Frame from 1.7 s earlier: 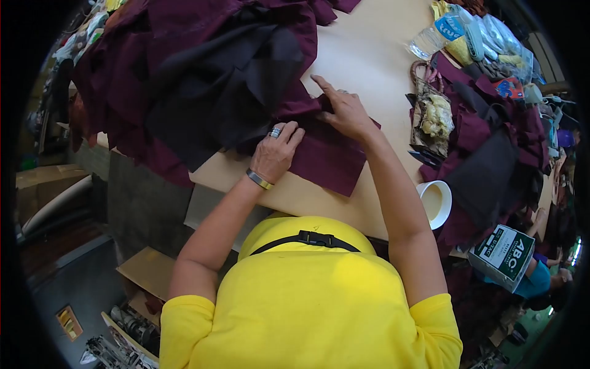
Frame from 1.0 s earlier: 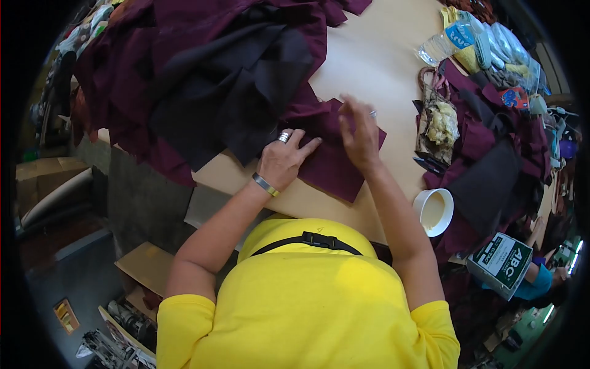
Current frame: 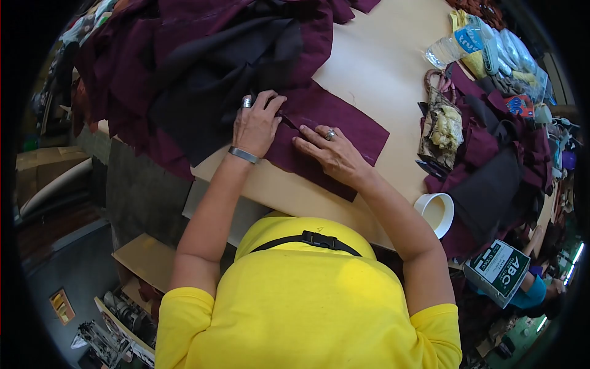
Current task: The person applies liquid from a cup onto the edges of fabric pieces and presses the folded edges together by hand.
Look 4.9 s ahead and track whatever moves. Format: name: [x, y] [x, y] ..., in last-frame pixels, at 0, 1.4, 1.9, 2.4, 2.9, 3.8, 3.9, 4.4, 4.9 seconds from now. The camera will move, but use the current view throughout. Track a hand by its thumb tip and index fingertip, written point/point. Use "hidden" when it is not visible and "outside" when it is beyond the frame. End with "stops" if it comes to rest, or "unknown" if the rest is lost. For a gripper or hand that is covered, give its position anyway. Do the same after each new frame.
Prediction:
maroon garment with black lining: [290, 103] [289, 101] [291, 104] [301, 106] [303, 107] [323, 139] [327, 138] [302, 128] [265, 119]
left hand: [276, 119]/[283, 97] [271, 124]/[280, 90] [281, 113]/[278, 91] [282, 112]/[282, 88] [291, 156]/[295, 117] [316, 192]/[322, 170] [317, 195]/[323, 168] [313, 202]/[315, 191] [301, 208]/[306, 197]
right hand: [324, 152]/[297, 138] [302, 144]/[276, 125] [329, 168]/[319, 143] [369, 191]/[370, 165] [371, 162]/[367, 140] [386, 109]/[389, 94] [388, 108]/[390, 91] [384, 119]/[388, 96] [296, 43]/[304, 10]

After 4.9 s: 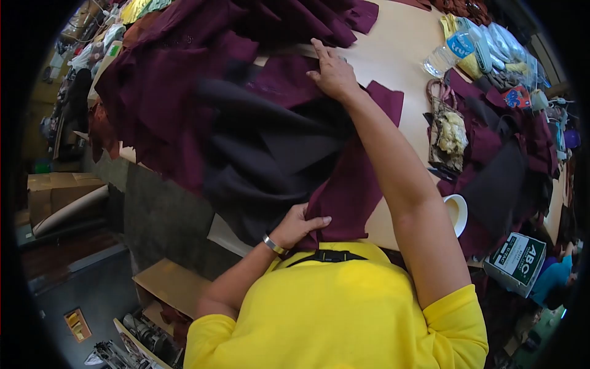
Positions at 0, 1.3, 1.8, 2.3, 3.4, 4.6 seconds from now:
maroon garment with black lining: [290, 143] [332, 126] [324, 136] [337, 122] [339, 116] [339, 131]
left hand: [329, 221]/[332, 211] [317, 163]/[323, 151] [281, 157]/[294, 148] [327, 104]/[326, 90] [348, 154]/[352, 144] [376, 177]/[376, 175]
right hand: [310, 70]/[313, 40] [397, 140]/[402, 117] [390, 159]/[386, 125] [401, 163]/[404, 139] [407, 167]/[408, 148] [407, 167]/[406, 148]

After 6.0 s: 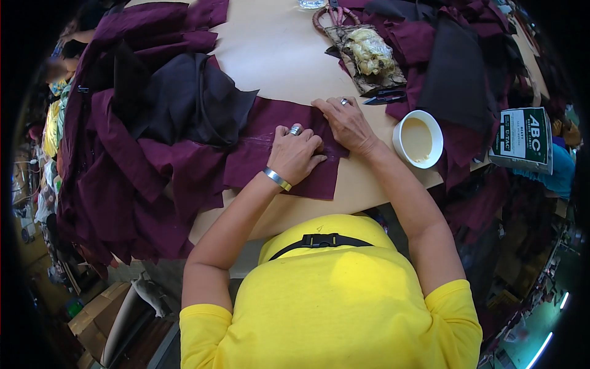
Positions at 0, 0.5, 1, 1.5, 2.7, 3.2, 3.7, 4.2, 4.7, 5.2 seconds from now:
maroon garment with black lining: [244, 138] [245, 136] [245, 138] [244, 138] [245, 135] [242, 133] [234, 132] [228, 132] stops
left hand: [318, 154]/[317, 150] [321, 153]/[325, 152] [324, 155]/[332, 156] [314, 156]/[321, 148] [290, 153]/[296, 148] [279, 155]/[285, 149] [266, 154]/[268, 149] [256, 153]/[259, 148] [252, 154]/[256, 148] [249, 157]/[254, 151]

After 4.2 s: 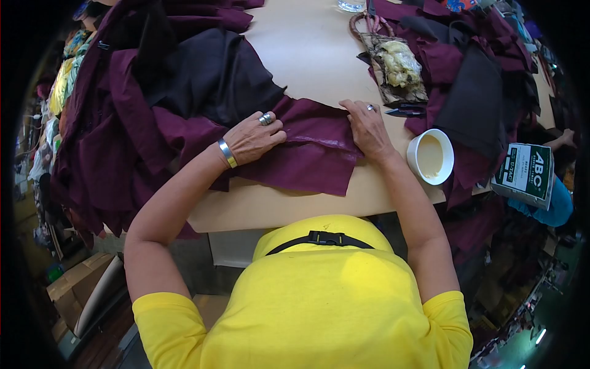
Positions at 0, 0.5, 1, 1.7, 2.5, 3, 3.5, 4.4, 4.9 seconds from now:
maroon garment with black lining: [249, 115] [245, 115] [248, 114] [257, 118] [264, 116] [260, 135] stops
left hand: [274, 141]/[278, 137] [269, 142]/[275, 137] [265, 145]/[272, 139] [257, 140]/[261, 133] [252, 134]/[256, 126] [319, 171]/[337, 155] [329, 168]/[342, 159] [331, 180]/[350, 175] [318, 178]/[335, 158]
right hand: [355, 116]/[343, 103] [354, 116]/[342, 103] [352, 116]/[344, 101] [355, 117]/[346, 101] [352, 134]/[345, 111] [348, 138]/[340, 114] [350, 135]/[342, 111] [351, 135]/[343, 110] [353, 140]/[343, 115]

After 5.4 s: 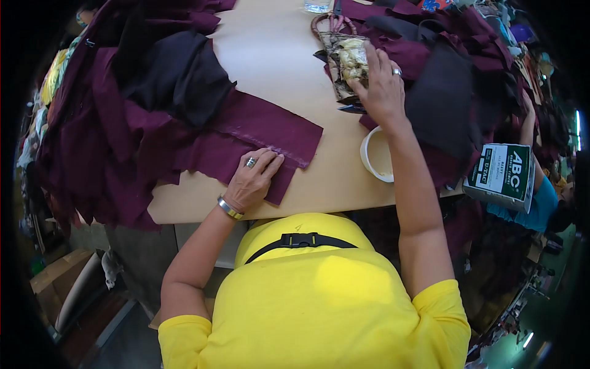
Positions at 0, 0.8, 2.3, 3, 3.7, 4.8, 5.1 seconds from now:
cardboard piece with lump of dried glue: [351, 65] [388, 148] stops
left hand: [265, 173]/[280, 156] [263, 175]/[282, 155] [269, 174]/[285, 161] [263, 173]/[280, 158] [250, 164]/[259, 147] [245, 164]/[259, 145] [243, 165]/[257, 145]
right hand: [352, 82]/[363, 45] [387, 178]/[416, 137] [290, 120]/[276, 97] [288, 120]/[274, 98] [273, 110]/[258, 85] [268, 146]/[255, 96] [297, 162]/[293, 112]

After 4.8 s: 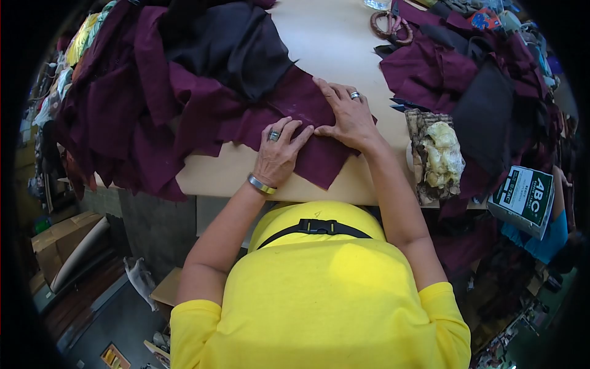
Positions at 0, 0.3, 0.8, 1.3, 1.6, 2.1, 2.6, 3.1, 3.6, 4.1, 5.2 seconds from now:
left hand: [294, 144]/[312, 127] [291, 145]/[310, 127] [282, 137]/[297, 119] [284, 137]/[305, 123] [281, 136]/[294, 123] [276, 133]/[285, 112] [275, 136]/[296, 119] [268, 131]/[275, 116] [266, 130]/[277, 107] [265, 127]/[276, 106] [241, 105]/[246, 87]
right hand: [320, 130]/[316, 78] [345, 150]/[351, 101] [316, 94]/[307, 64] [318, 93]/[304, 65] [315, 91]/[304, 61] [304, 87]/[292, 53] [306, 85]/[293, 55] [294, 86]/[286, 45] [294, 85]/[283, 50] [294, 86]/[282, 50] [287, 126]/[257, 118]

